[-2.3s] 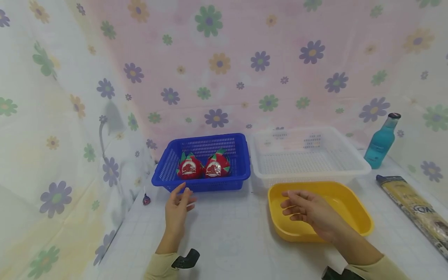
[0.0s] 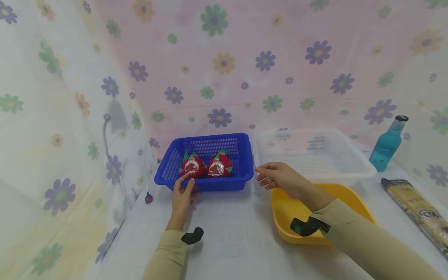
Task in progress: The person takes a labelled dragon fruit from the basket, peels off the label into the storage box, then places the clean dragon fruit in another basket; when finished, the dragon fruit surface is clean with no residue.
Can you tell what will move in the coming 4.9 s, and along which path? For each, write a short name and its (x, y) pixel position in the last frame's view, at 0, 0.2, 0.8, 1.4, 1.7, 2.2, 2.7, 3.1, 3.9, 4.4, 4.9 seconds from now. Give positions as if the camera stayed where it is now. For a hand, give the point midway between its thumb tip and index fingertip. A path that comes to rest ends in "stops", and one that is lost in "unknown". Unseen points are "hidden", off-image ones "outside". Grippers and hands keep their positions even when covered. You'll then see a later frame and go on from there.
red dragon fruit: (221, 165) (221, 165) (221, 165) (221, 165) (221, 165) (219, 166) (218, 166) (217, 167) (218, 166) (222, 164) (228, 156)
round red and white label: (216, 168) (216, 168) (216, 168) (216, 168) (216, 168) (215, 170) (215, 170) (214, 170) (215, 170) (220, 166) (227, 157)
right hand: (260, 171) (250, 167) (234, 161) (228, 159) (226, 160) (222, 162) (220, 161) (218, 161) (216, 163) (221, 157) (226, 148)

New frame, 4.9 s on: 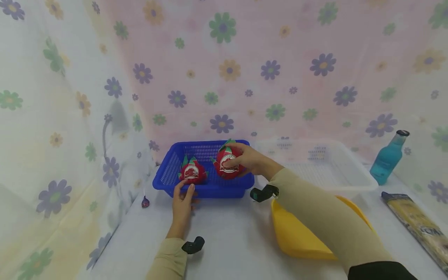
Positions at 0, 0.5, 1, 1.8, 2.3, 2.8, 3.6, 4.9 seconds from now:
red dragon fruit: (230, 163) (241, 169) (249, 183) (253, 212) (247, 231) (243, 242) (239, 234) (239, 228)
round red and white label: (229, 163) (243, 172) (253, 188) (261, 219) (256, 240) (250, 250) (245, 239) (247, 232)
left hand: (193, 183) (193, 183) (193, 183) (193, 183) (193, 183) (194, 183) (193, 183) (238, 222)
right hand: (228, 154) (242, 162) (251, 176) (256, 205) (249, 226) (243, 237) (238, 229) (240, 226)

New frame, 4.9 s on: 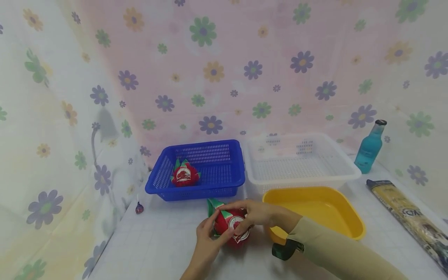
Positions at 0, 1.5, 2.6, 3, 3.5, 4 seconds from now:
right hand: (231, 222) (232, 216) (237, 213) (233, 212) (230, 213) (230, 214)

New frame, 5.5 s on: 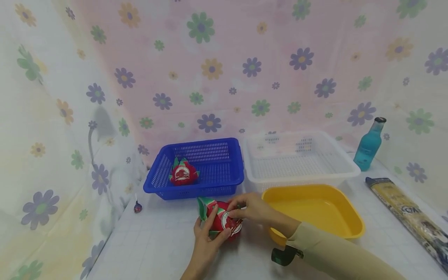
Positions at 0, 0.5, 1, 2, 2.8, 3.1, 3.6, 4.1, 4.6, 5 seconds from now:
round red and white label: (232, 222) (231, 222) (232, 222) (234, 222) (245, 215) (267, 207) (282, 204) (281, 208) (278, 210) (277, 212)
right hand: (231, 214) (231, 214) (233, 215) (235, 214) (246, 204) (270, 197) (287, 196) (289, 203) (286, 205) (284, 208)

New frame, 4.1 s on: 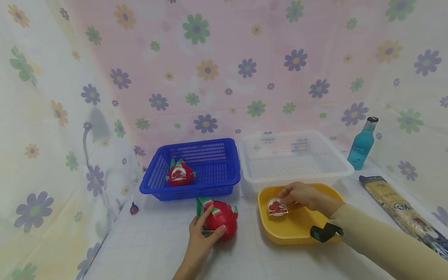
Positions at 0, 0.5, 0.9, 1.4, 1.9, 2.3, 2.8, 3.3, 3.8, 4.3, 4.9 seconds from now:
red dragon fruit: (219, 220) (219, 220) (219, 220) (218, 220) (218, 220) (219, 222) (222, 234) (227, 234) (230, 233) stops
left hand: (222, 214) (221, 214) (221, 214) (221, 214) (221, 215) (219, 217) (222, 229) (227, 227) (233, 223) stops
right hand: (285, 202) (282, 204) (280, 207) (279, 207) (279, 207) (284, 201) (310, 182) (335, 169) (330, 167) stops

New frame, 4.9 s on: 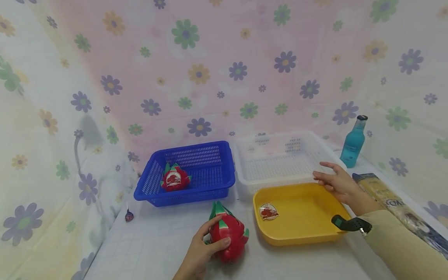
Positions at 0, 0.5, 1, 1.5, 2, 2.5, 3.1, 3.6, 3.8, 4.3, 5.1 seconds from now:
red dragon fruit: (227, 236) (232, 241) (243, 232) (251, 192) (264, 162) (282, 142) (297, 139) (299, 145) (300, 147) (306, 164) (306, 164)
left hand: (229, 225) (233, 229) (242, 221) (251, 183) (269, 152) (288, 132) (305, 130) (306, 136) (307, 138) (304, 145) (301, 149)

